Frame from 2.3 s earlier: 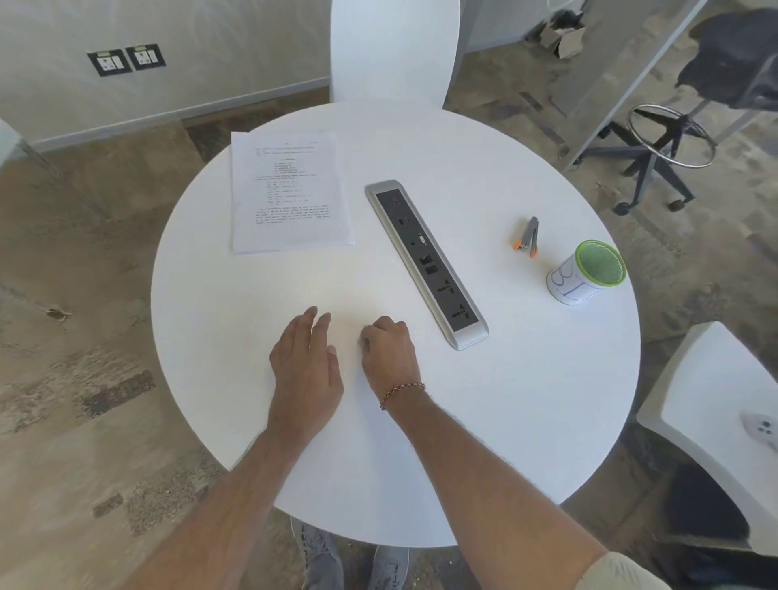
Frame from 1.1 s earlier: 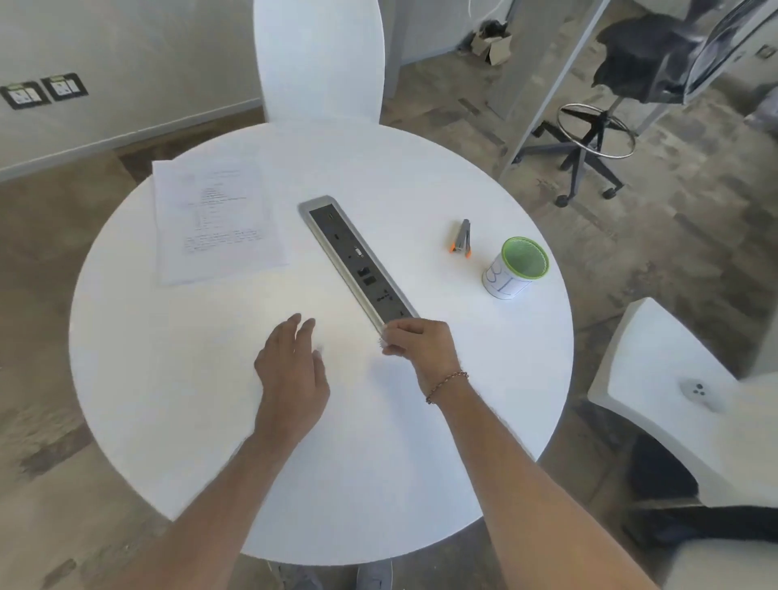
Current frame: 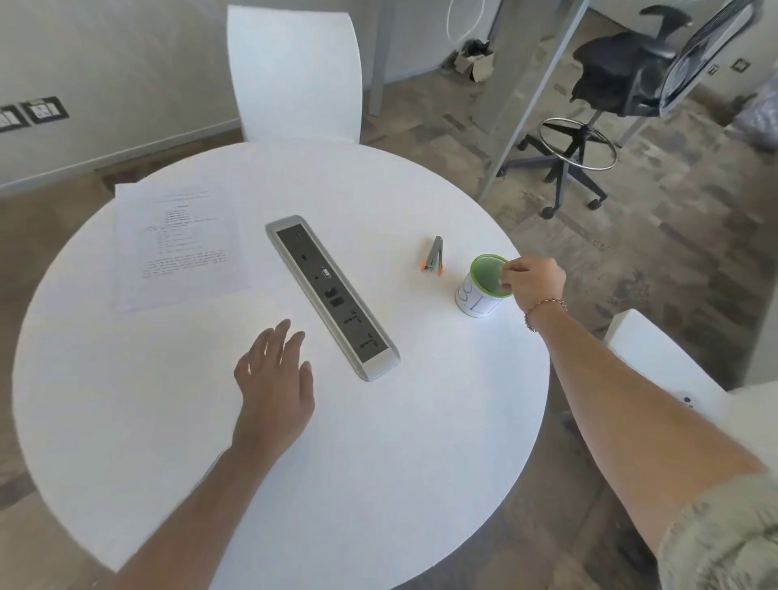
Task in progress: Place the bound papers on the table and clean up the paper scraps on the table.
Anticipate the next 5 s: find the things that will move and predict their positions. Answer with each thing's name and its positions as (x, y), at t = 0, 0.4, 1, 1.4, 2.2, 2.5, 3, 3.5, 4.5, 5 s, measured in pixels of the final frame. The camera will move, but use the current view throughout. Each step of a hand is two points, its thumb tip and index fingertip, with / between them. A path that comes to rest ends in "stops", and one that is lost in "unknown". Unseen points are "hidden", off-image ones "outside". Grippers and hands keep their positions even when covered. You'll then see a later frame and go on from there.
bunch of white paper scraps: hidden hidden hidden hidden (282, 395) (268, 413) (276, 407) (278, 405) (264, 394) (297, 372)
left hand: (301, 367)/(299, 344) (307, 364)/(303, 342) (329, 363)/(324, 341) (296, 383)/(301, 355) (238, 428)/(230, 392) (246, 426)/(237, 379) (249, 433)/(240, 383) (230, 428)/(231, 377) (230, 396)/(240, 359) (232, 368)/(248, 330)
right hand: (509, 279)/(500, 277) (510, 283)/(497, 276) (522, 288)/(502, 279) (440, 308)/(422, 300) (302, 400)/(290, 364) (280, 408)/(271, 366) (320, 403)/(315, 351) (278, 422)/(288, 376) (291, 399)/(277, 403) (284, 396)/(276, 398)

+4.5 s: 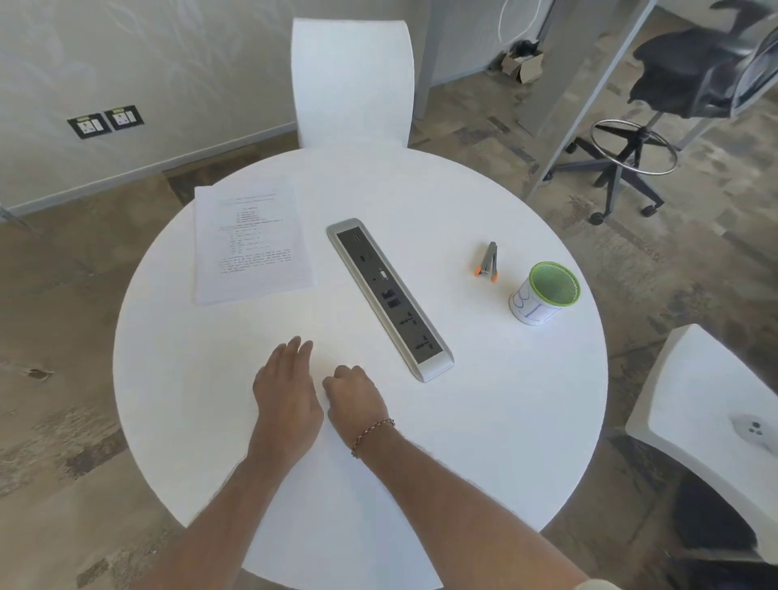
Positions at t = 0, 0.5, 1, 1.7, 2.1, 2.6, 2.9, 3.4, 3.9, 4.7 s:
bunch of white paper scraps: (326, 388) (358, 369) (394, 349) (559, 287) (549, 293) hidden hidden hidden hidden hidden
left hand: (298, 388)/(306, 354) (302, 361)/(316, 327) (367, 319)/(383, 284) (499, 296)/(477, 294) (480, 295)/(463, 300) (453, 298)/(443, 303) (415, 311)/(413, 310) (306, 380)/(326, 345) (270, 401)/(294, 369) (284, 398)/(308, 365)
right hand: (351, 395)/(338, 398) (345, 391)/(337, 392) (402, 359)/(393, 354) (580, 279)/(562, 276) (575, 279)/(558, 278) (567, 276)/(557, 276) (528, 289)/(518, 285) (397, 383)/(374, 358) (358, 423)/(363, 388) (350, 420)/(347, 383)

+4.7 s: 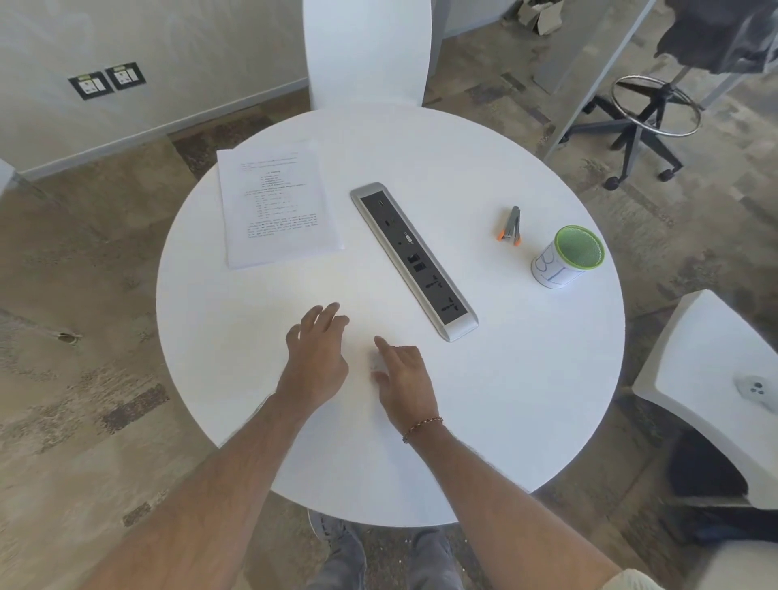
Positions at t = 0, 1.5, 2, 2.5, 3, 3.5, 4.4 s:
right hand: (383, 375)/(379, 342) (401, 379)/(382, 381) (402, 362)/(390, 359) (386, 368)/(378, 371) (397, 385)/(382, 384) (392, 362)/(382, 360) (385, 364)/(372, 357)

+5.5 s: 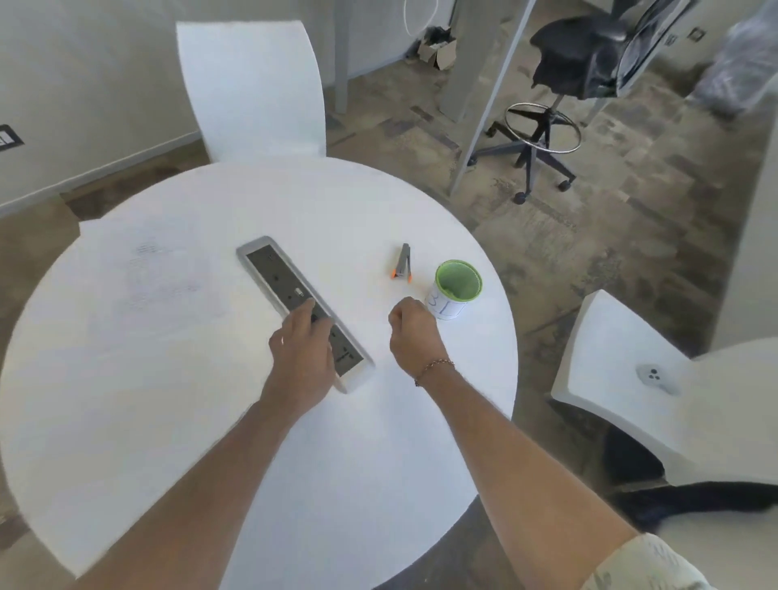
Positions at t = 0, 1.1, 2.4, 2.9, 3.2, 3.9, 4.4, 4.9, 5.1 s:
left hand: (319, 350)/(328, 329) (272, 359)/(274, 361) (205, 396)/(196, 380) (201, 397)/(188, 380) (196, 400)/(189, 382) (192, 402)/(193, 382) (185, 410)/(192, 384) stops
right hand: (409, 326)/(397, 323) (402, 304)/(397, 306) (289, 422)/(279, 424) (274, 429)/(267, 431) (277, 429)/(260, 429) (287, 430)/(271, 435) (271, 425)/(265, 424) (284, 441)/(266, 441) (274, 419)/(267, 427)

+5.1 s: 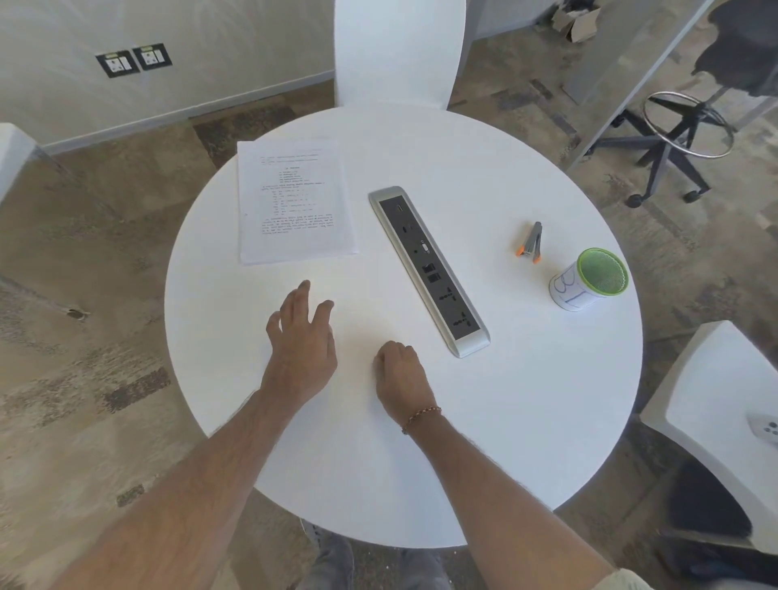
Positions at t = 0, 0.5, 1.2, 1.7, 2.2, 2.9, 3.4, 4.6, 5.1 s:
left hand: (318, 335)/(325, 311) (331, 330)/(336, 309) (324, 336)/(332, 313) (321, 344)/(337, 315) (320, 349)/(335, 319) (382, 321)/(389, 296) (418, 305)/(423, 283) (389, 311)/(389, 289) (367, 317)/(369, 296)
right hand: (390, 364)/(385, 370) (393, 369)/(382, 372) (404, 392)/(388, 386) (394, 376)/(389, 382) (410, 392)/(391, 392) (551, 290)/(541, 289) (609, 273)/(609, 270) (614, 275)/(607, 282) (524, 280)/(519, 284)

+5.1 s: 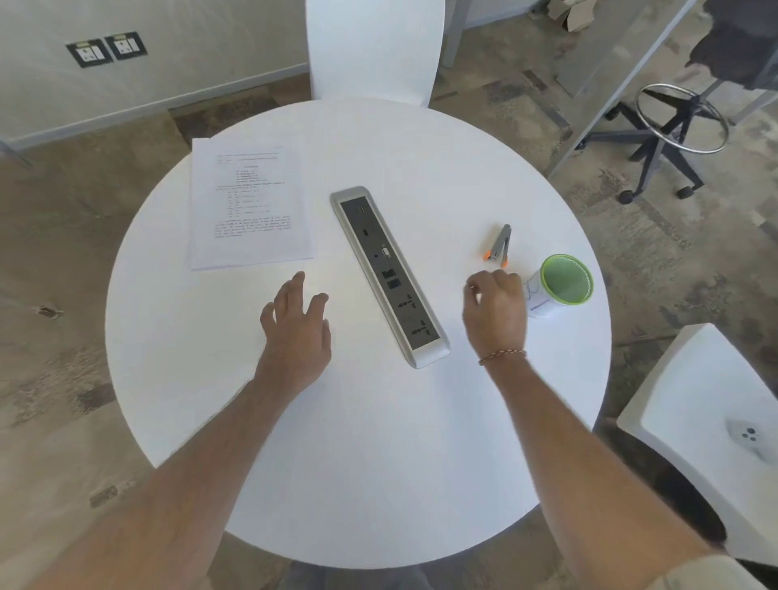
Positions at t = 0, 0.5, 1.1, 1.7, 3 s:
left hand: (317, 327)/(320, 304) (279, 348)/(281, 325) (261, 357)/(269, 333) (295, 345)/(304, 323) (326, 336)/(326, 314)
right hand: (482, 289)/(476, 292) (334, 389)/(331, 382) (342, 393)/(329, 395) (368, 368)/(365, 371) (507, 288)/(502, 283)

